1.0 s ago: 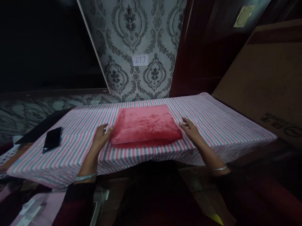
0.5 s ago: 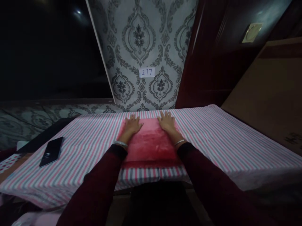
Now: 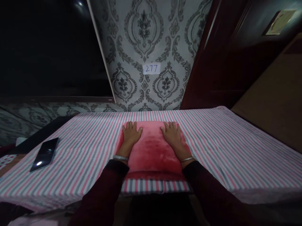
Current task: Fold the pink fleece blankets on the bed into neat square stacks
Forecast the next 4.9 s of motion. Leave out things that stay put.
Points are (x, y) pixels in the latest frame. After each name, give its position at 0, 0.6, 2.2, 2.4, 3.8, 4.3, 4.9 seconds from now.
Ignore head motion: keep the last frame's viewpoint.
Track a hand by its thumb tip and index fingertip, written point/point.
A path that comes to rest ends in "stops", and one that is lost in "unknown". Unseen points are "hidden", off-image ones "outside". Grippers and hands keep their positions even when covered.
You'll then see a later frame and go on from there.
left hand: (140, 128)/(135, 123) (140, 132)/(133, 124) (121, 150)/(117, 144) (123, 146)/(121, 146) (126, 127)/(129, 122) (127, 120)/(127, 119) (133, 120)/(127, 116)
right hand: (162, 127)/(164, 123) (162, 129)/(160, 122) (191, 149)/(185, 145) (189, 146)/(180, 147) (180, 127)/(181, 124) (178, 129)/(176, 124) (167, 120)/(169, 116)

